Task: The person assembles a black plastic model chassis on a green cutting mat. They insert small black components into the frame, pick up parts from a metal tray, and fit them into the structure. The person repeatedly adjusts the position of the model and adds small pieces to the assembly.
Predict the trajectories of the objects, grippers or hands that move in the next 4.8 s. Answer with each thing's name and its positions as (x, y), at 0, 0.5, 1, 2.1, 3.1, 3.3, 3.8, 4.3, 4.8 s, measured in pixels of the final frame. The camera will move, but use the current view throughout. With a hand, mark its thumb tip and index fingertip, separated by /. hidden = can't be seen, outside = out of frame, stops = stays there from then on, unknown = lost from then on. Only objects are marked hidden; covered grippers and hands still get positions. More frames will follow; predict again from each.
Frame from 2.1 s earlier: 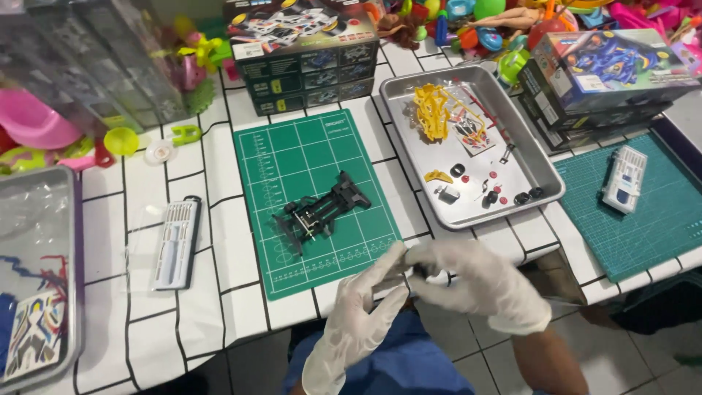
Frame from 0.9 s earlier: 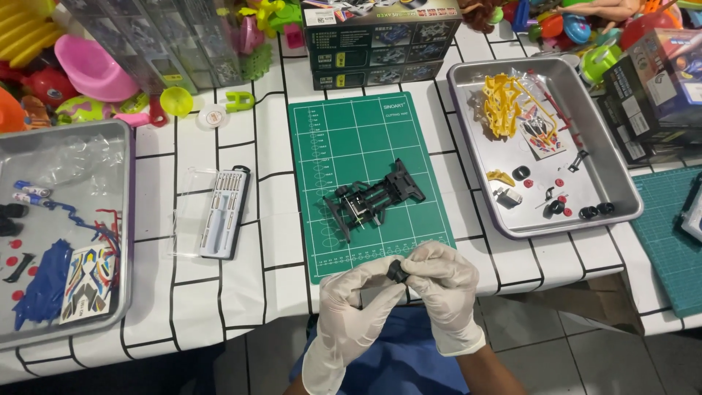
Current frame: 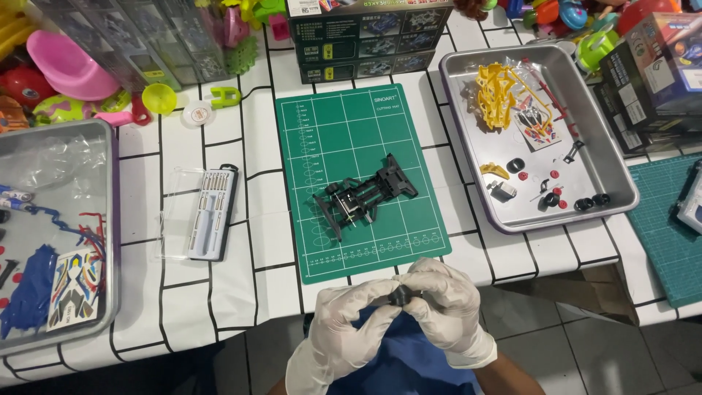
black plastic model chassis: (365, 196) (365, 196) (365, 196) (369, 201) (373, 203) (371, 180) (367, 176) (371, 179) (355, 181)
small black wheel: (400, 295) (402, 320) (381, 287) (408, 244) (414, 214) (414, 210) (409, 194) (412, 194) (402, 189)
left hand: (398, 307)/(393, 283) (404, 327)/(395, 308) (384, 294)/(372, 277) (339, 226)/(329, 182) (366, 215)/(355, 218) (362, 204)/(360, 203) (370, 212)/(367, 209) (380, 221)/(373, 210) (376, 213)/(370, 202)
right hand: (408, 301)/(400, 281) (410, 324)/(404, 302) (389, 288)/(392, 273) (411, 254)/(410, 228) (412, 219)/(414, 209) (419, 216)/(415, 206) (414, 199)/(415, 186) (414, 199)/(416, 185) (385, 219)/(402, 188)

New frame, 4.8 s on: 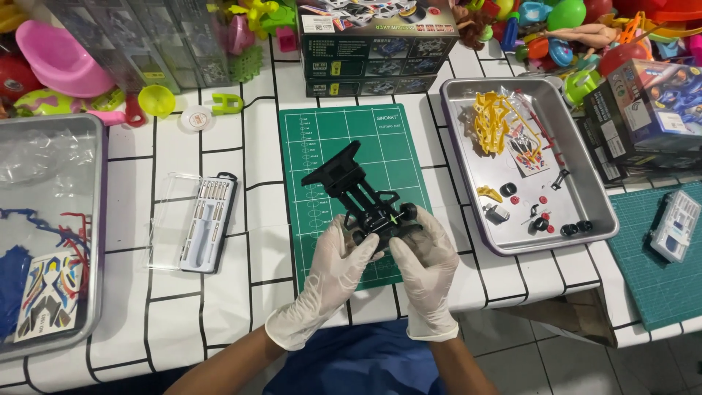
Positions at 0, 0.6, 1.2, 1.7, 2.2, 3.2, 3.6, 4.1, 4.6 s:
black plastic model chassis: (361, 200) (349, 206) (344, 204) (344, 204) (341, 211) (341, 216) (341, 216) (340, 216) (342, 224)
small black wheel: (408, 211) (401, 201) (388, 189) (387, 191) (383, 194) (382, 202) (382, 202) (379, 199) (381, 205)
left hand: (382, 233)/(375, 222) (377, 224)/(390, 250) (365, 230)/(370, 256) (364, 231)/(365, 266) (365, 234)/(368, 269) (369, 237)/(364, 274) (371, 233)/(368, 272) (369, 230)/(370, 264) (346, 236)/(348, 275)
right hand: (391, 239)/(408, 210) (398, 214)/(399, 194) (358, 247)/(386, 182) (358, 249)/(384, 187) (354, 248)/(378, 190) (358, 244)/(379, 195) (361, 247)/(378, 195) (357, 253)/(375, 188) (357, 258)/(375, 194)

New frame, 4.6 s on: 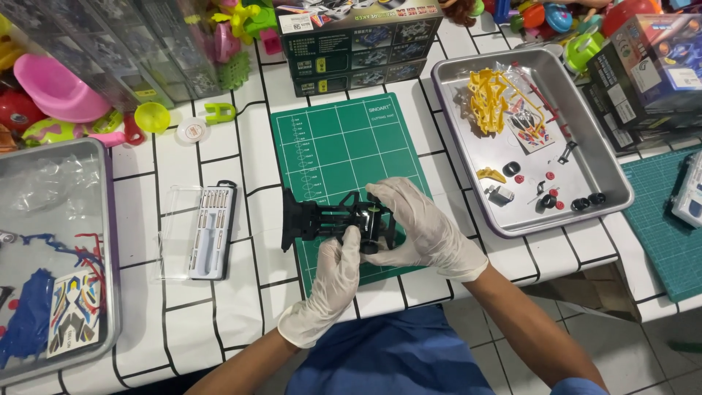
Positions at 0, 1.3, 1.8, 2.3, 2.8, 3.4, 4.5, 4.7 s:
black plastic model chassis: (336, 222) (338, 230) (337, 233) (339, 232) (334, 208) (334, 200) (367, 212) (377, 209)
small black wheel: (374, 199) (376, 209) (374, 211) (378, 212) (372, 220) (351, 227) (397, 201) (390, 179)
small silver motor: (499, 196) (499, 196) (499, 196) (499, 196) (499, 196) (499, 196) (494, 202) (455, 210)
left hand: (345, 232)/(351, 271) (359, 239)/(351, 282) (359, 240)/(350, 282) (358, 241)/(350, 283) (334, 218)/(346, 249) (330, 225)/(311, 188) (361, 240)/(364, 193) (380, 251)/(359, 203)
right hand: (355, 254)/(366, 188) (358, 256)/(369, 198) (360, 257)/(367, 199) (362, 261)/(366, 200) (486, 200)/(487, 175) (553, 180)/(544, 169) (481, 215)/(491, 186) (445, 220)/(457, 198)

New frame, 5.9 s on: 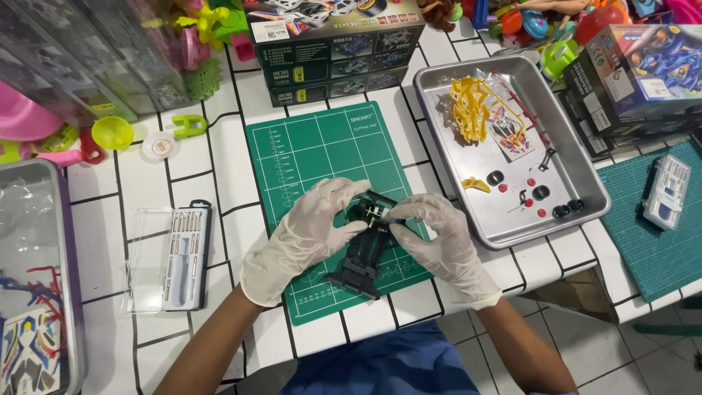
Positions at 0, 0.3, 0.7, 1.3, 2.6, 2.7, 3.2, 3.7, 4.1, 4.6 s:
black plastic model chassis: (366, 244) (366, 243) (368, 242) (367, 242) (371, 255) stops
small silver motor: (389, 218) (377, 220) (376, 219) (375, 219) (376, 231) (374, 235) stops
left hand: (364, 225)/(368, 185) (365, 228)/(363, 201) (365, 225)/(363, 203) (366, 223)/(364, 202) (366, 238)/(366, 213) (363, 244)/(364, 220) (367, 249)/(364, 219) (360, 240)/(362, 220) (358, 237)/(360, 221) (364, 255)/(358, 221)
right hand: (390, 221)/(391, 213) (376, 230)/(378, 220) (380, 229)/(380, 220) (378, 231)/(378, 225) (398, 240)/(387, 220) (398, 246)/(378, 229) (384, 250)/(378, 221) (378, 248)/(374, 226) stops

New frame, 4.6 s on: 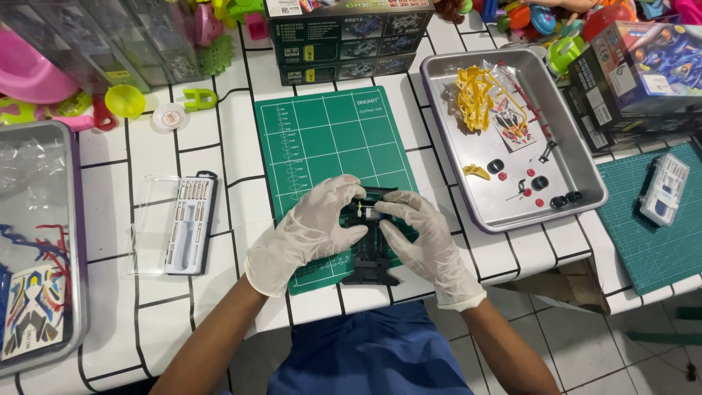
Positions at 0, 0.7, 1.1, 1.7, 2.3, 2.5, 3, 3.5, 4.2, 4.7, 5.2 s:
black plastic model chassis: (370, 236) (371, 235) (372, 237) (369, 239) (370, 238) (369, 237) (371, 237) (351, 207) (360, 208) (344, 213) (347, 212)
small silver motor: (372, 213) (376, 211) (374, 212) (372, 215) (371, 215) (371, 214) (376, 214) (331, 206) (338, 212) (337, 220) (337, 229)
thin metal axle: (513, 195) (513, 195) (513, 195) (513, 195) (513, 195) (513, 195) (513, 195) (518, 195) (526, 195) (466, 203) (398, 213)
left hand: (364, 232)/(360, 198) (385, 220)/(364, 195) (366, 226)/(357, 201) (357, 235)/(359, 199) (355, 225)/(360, 201) (355, 225)/(360, 200) (354, 210)/(359, 196) (321, 249)/(311, 227) (355, 246)/(330, 185) (381, 207)/(340, 182) (374, 204)/(351, 176)
right hand: (382, 223)/(374, 206) (396, 217)/(379, 205) (399, 218)/(378, 203) (384, 225)/(381, 207) (395, 224)/(375, 214) (397, 227)/(374, 206) (531, 202)/(526, 180) (540, 190)/(535, 170) (520, 197)/(516, 200) (504, 188)/(505, 172) (403, 221)/(401, 215)

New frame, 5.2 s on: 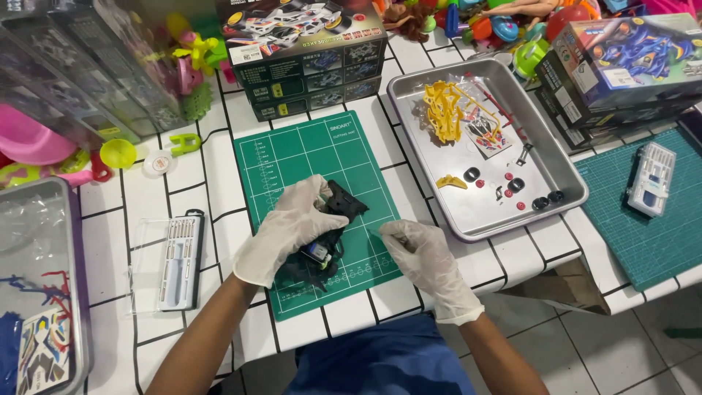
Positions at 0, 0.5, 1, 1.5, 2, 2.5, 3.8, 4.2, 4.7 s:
black plastic model chassis: (326, 235) (322, 234) (324, 238) (325, 243) (323, 244) (309, 245) (332, 248) (334, 241) (341, 250)
small black wheel: hidden (340, 263) (343, 268) (343, 274) (342, 276) (319, 286) (350, 277) (353, 265) hidden
small silver motor: (317, 252) (319, 256) (322, 260) (321, 265) (319, 266) (301, 266) (328, 271) (332, 262) (341, 270)
thin metal axle: (374, 232) (374, 222) (362, 224) (357, 217) (352, 219) (343, 231) (355, 223) hidden hidden
left hand: (349, 225)/(327, 200) (330, 224)/(319, 210) (314, 212)/(316, 208) (315, 218)/(314, 214) (313, 216)/(318, 212) (318, 203)/(325, 196) (328, 229)/(322, 217) (327, 226)/(314, 209) (340, 234)/(328, 212)
right hand: (382, 238)/(379, 232) (390, 227)/(386, 220) (373, 219)/(368, 213) (370, 220)/(366, 207) (376, 221)/(369, 211) (372, 234)/(362, 231) (356, 226)/(356, 221) (359, 212)/(359, 216) (360, 215)/(362, 220)

